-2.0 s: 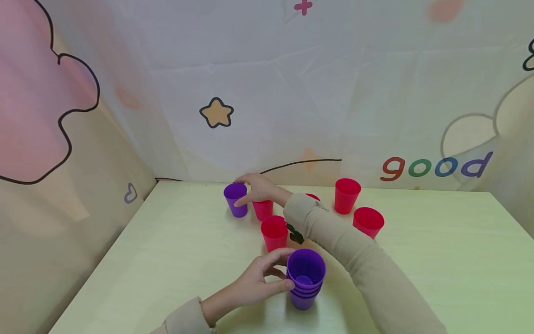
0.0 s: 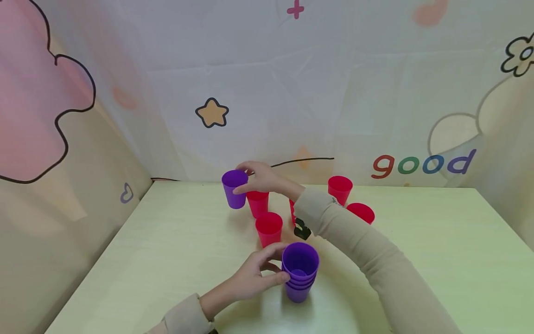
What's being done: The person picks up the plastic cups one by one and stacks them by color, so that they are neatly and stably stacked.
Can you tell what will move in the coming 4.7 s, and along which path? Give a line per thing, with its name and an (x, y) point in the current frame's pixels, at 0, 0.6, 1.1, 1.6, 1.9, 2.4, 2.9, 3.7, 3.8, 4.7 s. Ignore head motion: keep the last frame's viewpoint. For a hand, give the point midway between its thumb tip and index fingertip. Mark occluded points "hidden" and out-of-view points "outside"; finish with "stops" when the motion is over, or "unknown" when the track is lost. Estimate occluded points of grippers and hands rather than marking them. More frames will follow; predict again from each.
purple plastic cup: (235, 188) (240, 188) (251, 185) (272, 182) (283, 184) (297, 192) (309, 196) (317, 203) (316, 205) (309, 233)
right hand: (241, 180) (245, 179) (256, 177) (275, 174) (286, 176) (299, 183) (312, 186) (321, 192) (320, 195) (313, 224)

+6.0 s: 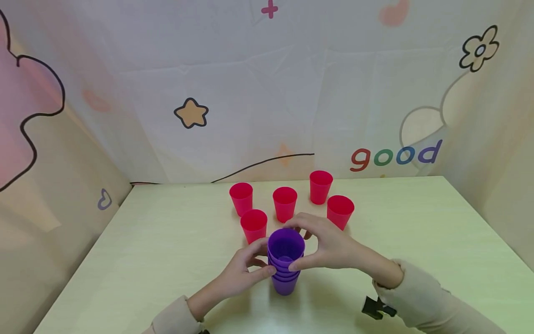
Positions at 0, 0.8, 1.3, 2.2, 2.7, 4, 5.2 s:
red plastic cup: (254, 225) (254, 225) (254, 225) (254, 225) (254, 225) (256, 228) (270, 191)
left hand: (279, 247) (283, 244) (282, 244) (276, 240) (257, 227) (258, 217) (272, 182)
right hand: (286, 242) (291, 237) (320, 212) (343, 201) stops

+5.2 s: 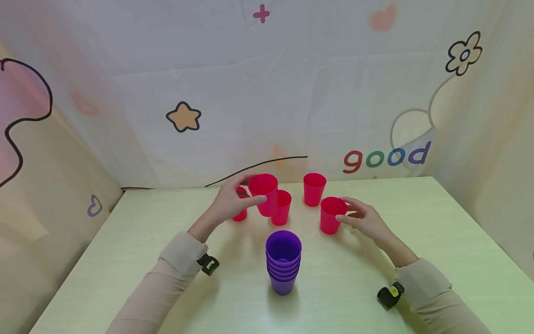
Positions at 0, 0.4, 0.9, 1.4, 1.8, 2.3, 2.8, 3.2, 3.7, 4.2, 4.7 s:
red plastic cup: (264, 194) (281, 186) (302, 183) (317, 186) (324, 187) (331, 189) (333, 199) (334, 205) stops
left hand: (266, 185) (281, 176) (300, 173) (316, 177) (322, 179) (329, 181) (331, 194) (328, 198) (313, 193) (294, 188) (286, 193)

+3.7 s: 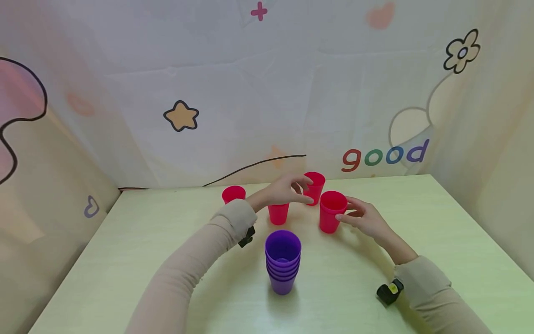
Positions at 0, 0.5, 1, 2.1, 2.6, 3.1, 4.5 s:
red plastic cup: (279, 212) (279, 212) (279, 212) (279, 207) (279, 198) (282, 188) (311, 179)
left hand: (312, 192) (293, 187) (285, 192) (283, 196) (283, 188) (286, 180) (315, 172)

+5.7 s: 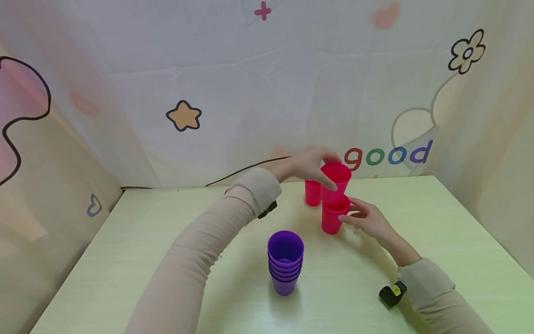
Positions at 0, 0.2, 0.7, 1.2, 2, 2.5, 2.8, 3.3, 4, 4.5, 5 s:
red plastic cup: (335, 184) (337, 185) (339, 188) (337, 194) (337, 199) stops
left hand: (337, 175) (339, 176) (340, 181) (337, 189) (336, 196) (335, 196) (329, 193) (313, 186) (290, 190) (267, 187) (244, 184)

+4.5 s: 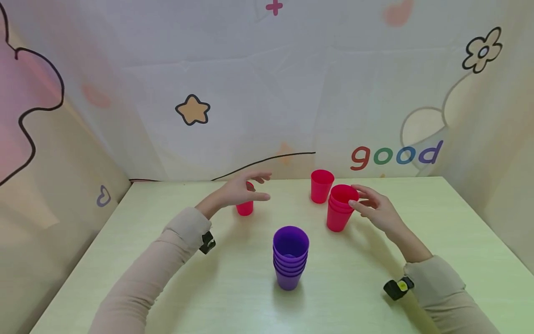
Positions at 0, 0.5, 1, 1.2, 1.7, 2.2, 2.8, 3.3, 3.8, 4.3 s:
red plastic cup: (244, 208) (244, 208) (244, 208) (244, 208) (244, 197) (246, 198) (254, 191) (266, 181) (280, 171) (302, 166)
left hand: (273, 184) (250, 180) (242, 182) (242, 183) (246, 188) (249, 188) (255, 181) (265, 172) (279, 164) (301, 157)

